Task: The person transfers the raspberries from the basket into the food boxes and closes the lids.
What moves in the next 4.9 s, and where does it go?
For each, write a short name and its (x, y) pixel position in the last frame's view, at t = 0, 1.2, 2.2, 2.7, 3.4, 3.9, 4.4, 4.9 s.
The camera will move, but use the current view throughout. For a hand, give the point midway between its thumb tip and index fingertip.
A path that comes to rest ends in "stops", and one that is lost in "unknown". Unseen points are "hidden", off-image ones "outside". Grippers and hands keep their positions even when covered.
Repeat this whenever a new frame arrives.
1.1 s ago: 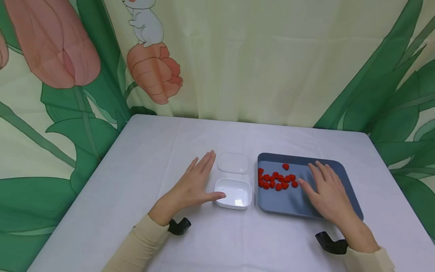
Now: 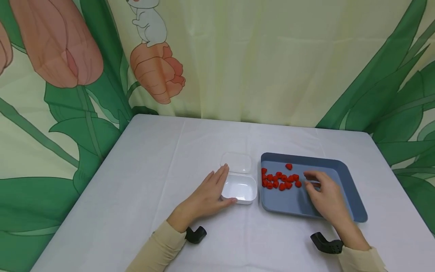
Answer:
red raspberry: (298, 184) (298, 183) (297, 181) (292, 179) (265, 174) (248, 178) (239, 182) (238, 184)
right hand: (308, 178) (303, 182) (301, 182) (295, 179) (267, 174) (249, 179) (239, 183) (239, 185)

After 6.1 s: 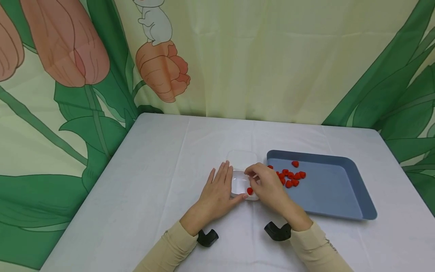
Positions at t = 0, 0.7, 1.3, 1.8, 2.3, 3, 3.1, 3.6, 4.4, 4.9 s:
red raspberry: (295, 183) (295, 183) (295, 183) (295, 183) (295, 183) (294, 182) (294, 181) (296, 181) (292, 178) (284, 176)
right hand: (249, 177) (275, 173) (294, 176) (300, 179) (300, 182) (297, 183) (297, 183) (298, 183) (296, 179) (286, 177)

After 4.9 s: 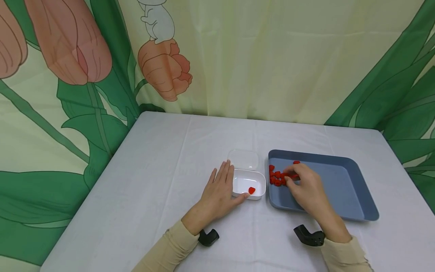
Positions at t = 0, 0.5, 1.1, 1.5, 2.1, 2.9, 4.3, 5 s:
red raspberry: (285, 176) (273, 174) (259, 175) (254, 176) (249, 180) (247, 183) stops
right hand: (288, 177) (275, 175) (261, 175) (255, 177) (249, 181) (248, 183) (289, 173) (305, 173)

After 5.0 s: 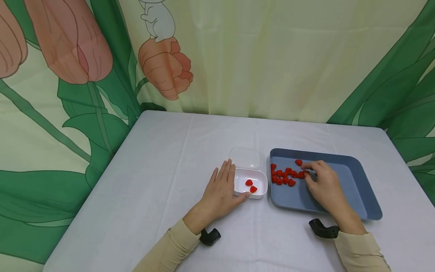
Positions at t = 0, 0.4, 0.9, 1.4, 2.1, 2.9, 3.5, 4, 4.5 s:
red raspberry: (305, 174) (305, 174) (305, 173) (307, 173) (308, 172) (306, 169) (295, 168) (279, 169) (258, 173)
right hand: (307, 172) (308, 175) (309, 176) (310, 174) (311, 174) (307, 170) (295, 170) (280, 171) (258, 175)

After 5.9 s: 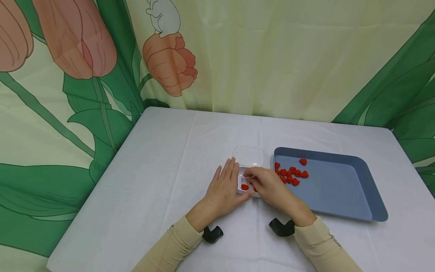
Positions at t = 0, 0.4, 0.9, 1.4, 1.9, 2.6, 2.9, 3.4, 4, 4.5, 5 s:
right hand: (248, 180) (254, 176) (273, 167) (295, 161) (307, 161) (307, 164) stops

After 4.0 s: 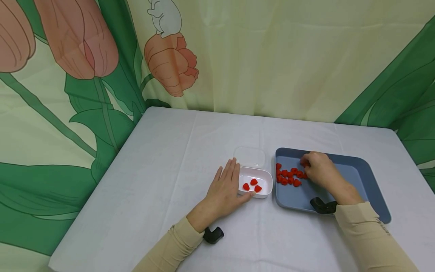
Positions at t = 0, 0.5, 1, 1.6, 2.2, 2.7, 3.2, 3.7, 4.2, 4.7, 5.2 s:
red raspberry: (305, 163) (306, 162) (305, 161) (297, 164) (285, 169) (274, 174) (263, 176) (258, 180) (254, 183) (252, 187) (252, 187)
right hand: (307, 167) (308, 164) (305, 164) (298, 167) (285, 173) (274, 177) (263, 180) (258, 184) (254, 188) (258, 184) (269, 178)

